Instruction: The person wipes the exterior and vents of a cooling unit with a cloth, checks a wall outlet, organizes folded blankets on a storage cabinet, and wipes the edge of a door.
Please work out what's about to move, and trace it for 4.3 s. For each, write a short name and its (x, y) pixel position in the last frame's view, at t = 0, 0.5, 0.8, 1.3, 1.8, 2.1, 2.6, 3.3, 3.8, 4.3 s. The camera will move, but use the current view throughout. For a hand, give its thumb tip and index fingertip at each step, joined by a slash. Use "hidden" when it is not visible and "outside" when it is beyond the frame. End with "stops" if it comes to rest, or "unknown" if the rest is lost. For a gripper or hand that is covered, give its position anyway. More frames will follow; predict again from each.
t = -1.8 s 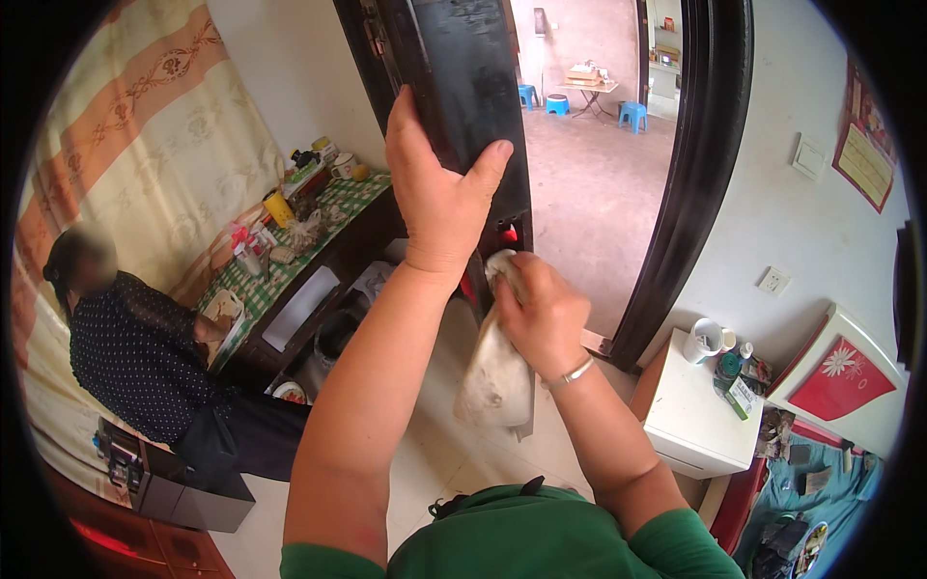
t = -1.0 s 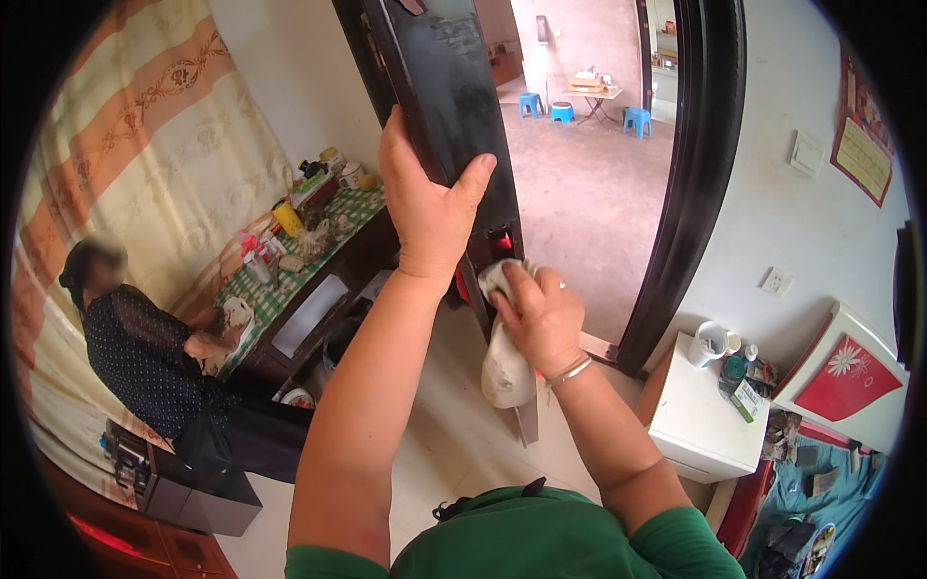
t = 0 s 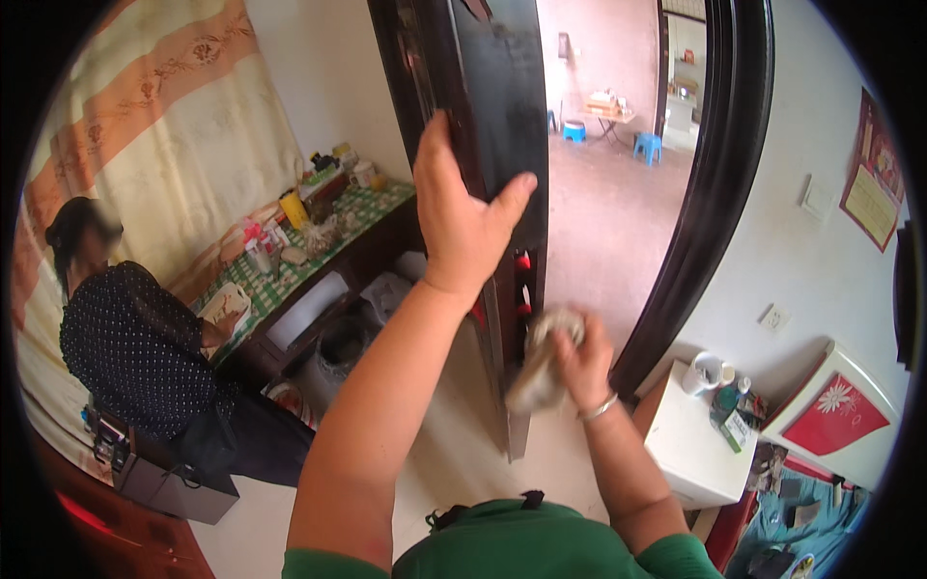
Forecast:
off-white cleaning cloth: (540, 365) (539, 449) (521, 396) (500, 416) (502, 418) (517, 347) (509, 424) (507, 380) (526, 374) (538, 370)
dark brown door: (485, 203) (494, 242) (495, 248) (480, 247) (478, 237) (472, 179) (432, 157) (422, 150) stops
left hand: (526, 180)/(446, 117) (532, 169)/(458, 105) (532, 169)/(453, 101) (521, 173)/(437, 106) (529, 173)/(447, 111) (544, 177)/(456, 112) (529, 181)/(440, 116) (542, 180)/(465, 118) unknown
right hand: (555, 332)/(570, 312) (542, 419)/(550, 409) (536, 376)/(550, 367) (510, 398)/(522, 384) (514, 402)/(528, 380) (504, 360)/(510, 326) (510, 417)/(504, 394) (517, 338)/(519, 311) (520, 362)/(528, 331) (513, 383)/(520, 352)

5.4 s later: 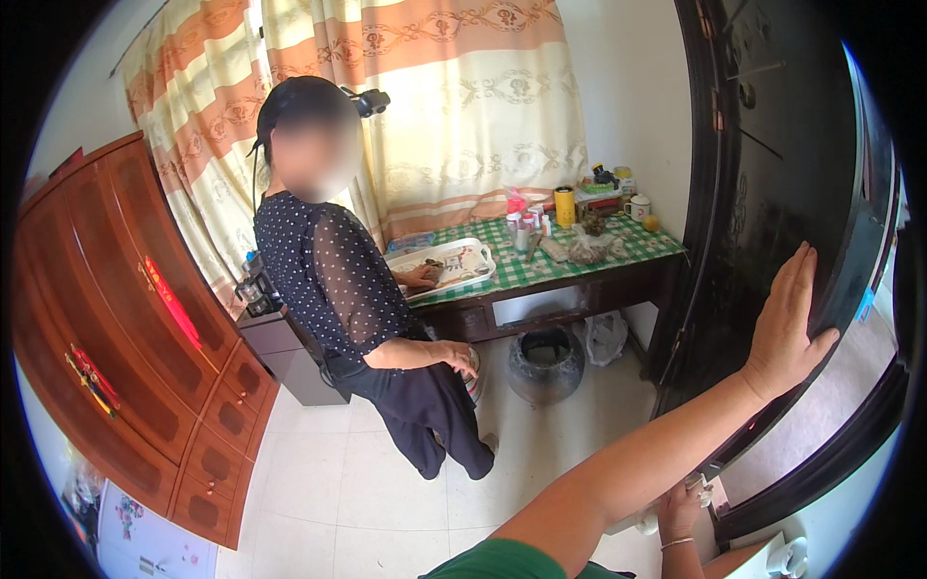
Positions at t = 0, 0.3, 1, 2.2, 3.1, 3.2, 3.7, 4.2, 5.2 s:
off-white cleaning cloth: (669, 504) (644, 516) (655, 527) (611, 508) (629, 558) (633, 554) (651, 519) (719, 484) (786, 433)
dark brown door: (775, 253) (776, 265) (738, 353) (750, 251) (759, 237) (754, 236) (693, 238) (583, 219) (583, 219)
left hand: (823, 327)/(805, 248) (826, 323)/(804, 249) (814, 323)/(800, 256) (736, 291)/(707, 228) (702, 264)/(674, 208) (698, 256)/(670, 201) (653, 245)/(630, 199) (556, 484)/(548, 487) (597, 486)/(589, 489)
right hand: (664, 496)/(677, 471) (656, 502)/(662, 490) (670, 528)/(682, 512) (632, 496)/(655, 475) (652, 539)/(668, 527) (655, 535)/(670, 524) (676, 499)/(685, 490) (734, 463)/(743, 455) (799, 424)/(801, 431)

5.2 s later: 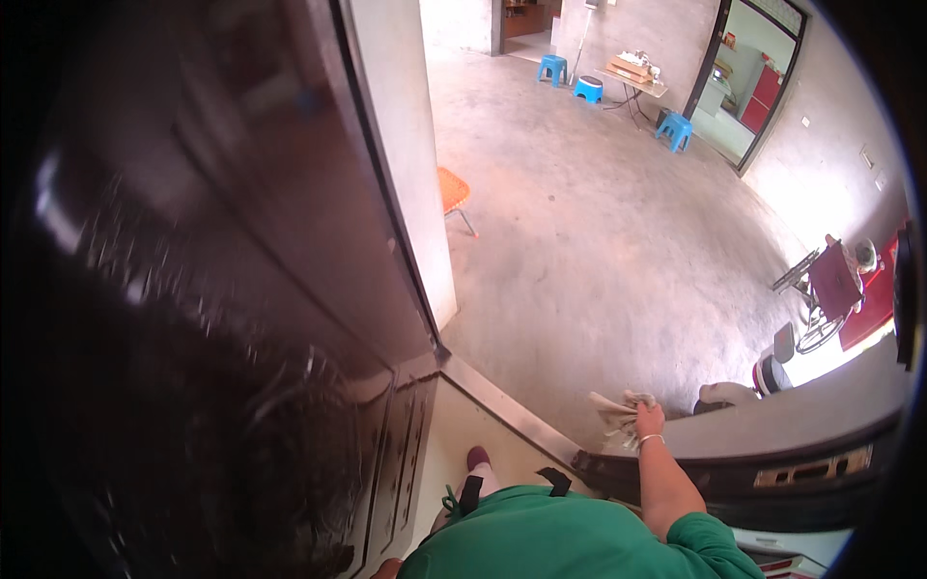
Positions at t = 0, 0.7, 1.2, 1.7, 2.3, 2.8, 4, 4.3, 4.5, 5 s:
off-white cleaning cloth: (620, 417) (626, 270) (589, 122) (571, 103) (495, 93) (448, 91) hidden hidden hidden hidden
left hand: (401, 558)/(398, 559) (463, 331)/(456, 335) (567, 119)/(575, 128) (552, 93)/(557, 98) (461, 141)/(458, 143) (441, 88)/(442, 92) (399, 40)/(397, 42) (385, 39)/(383, 41) (379, 39)/(377, 41) (354, 38)/(352, 40)
right hand: (638, 403)/(645, 403) (624, 246)/(625, 252) (620, 116)/(612, 115) (593, 107)/(593, 112) (570, 117)/(571, 122) (560, 108)/(562, 112) (453, 62)/(454, 65) (413, 42)/(414, 45) (422, 49)/(425, 51) (408, 51)/(410, 53)

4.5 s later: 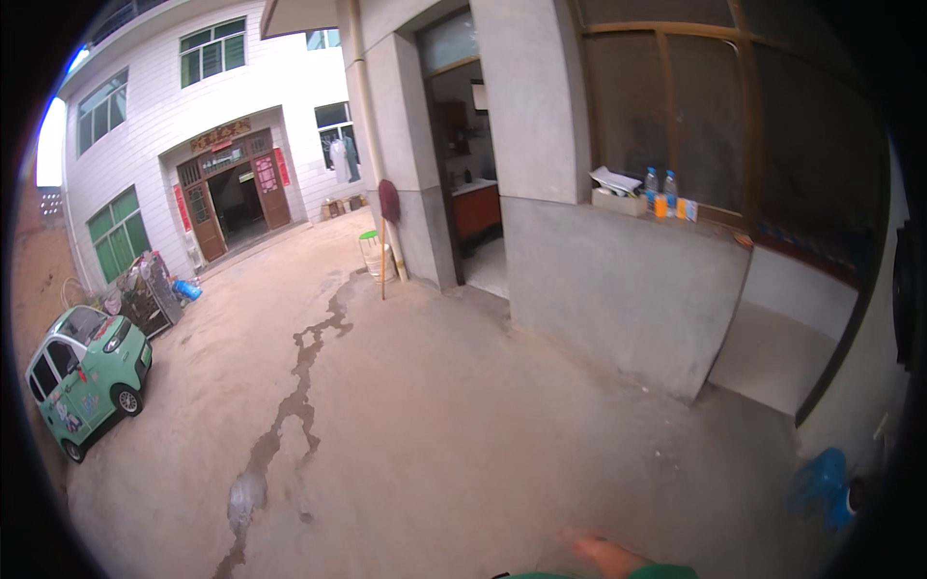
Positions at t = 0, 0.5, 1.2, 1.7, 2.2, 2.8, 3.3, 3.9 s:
off-white cleaning cloth: hidden hidden (300, 414) (291, 382) (304, 315) hidden hidden hidden
left hand: (425, 532)/(417, 535) (345, 411)/(339, 414) (292, 409)/(286, 413) (274, 379)/(273, 385) (295, 313)/(291, 317) (301, 286)/(297, 289) (307, 268)/(304, 272) (307, 257)/(306, 260)
right hand: (593, 546)/(597, 549) (528, 467)/(532, 473) (460, 394)/(469, 396) (381, 305)/(384, 307) (402, 298)/(406, 301) (369, 258)/(371, 260) (375, 261)/(378, 263) (362, 241)/(364, 244)

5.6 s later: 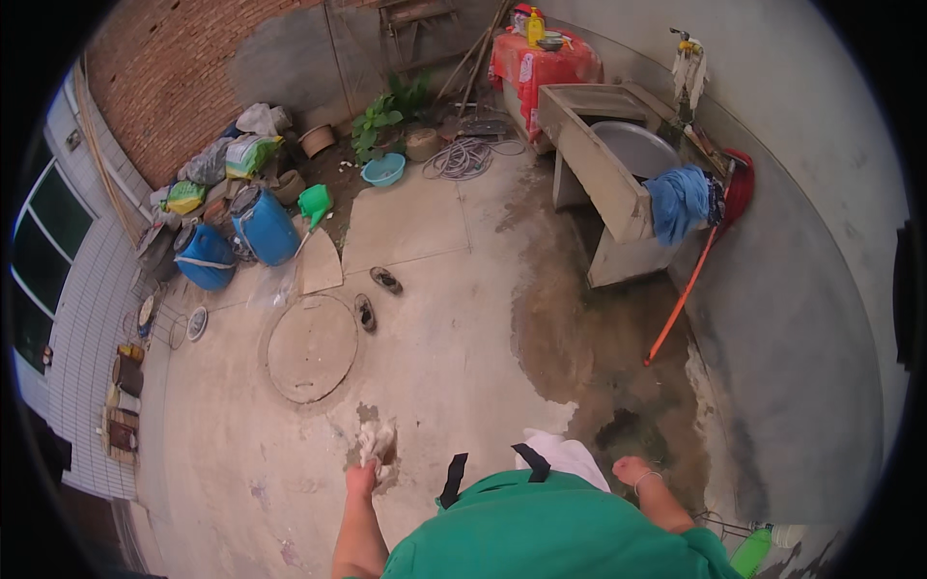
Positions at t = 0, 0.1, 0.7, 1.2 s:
off-white cleaning cloth: (375, 440) (372, 416) (496, 144) (555, 80)
left hand: (374, 464)/(370, 471) (375, 429)/(375, 434) (480, 112)/(490, 117) (540, 74)/(548, 76)
right hand: (616, 475)/(616, 476) (613, 457)/(613, 459) (510, 175)/(518, 155) (583, 74)/(582, 72)

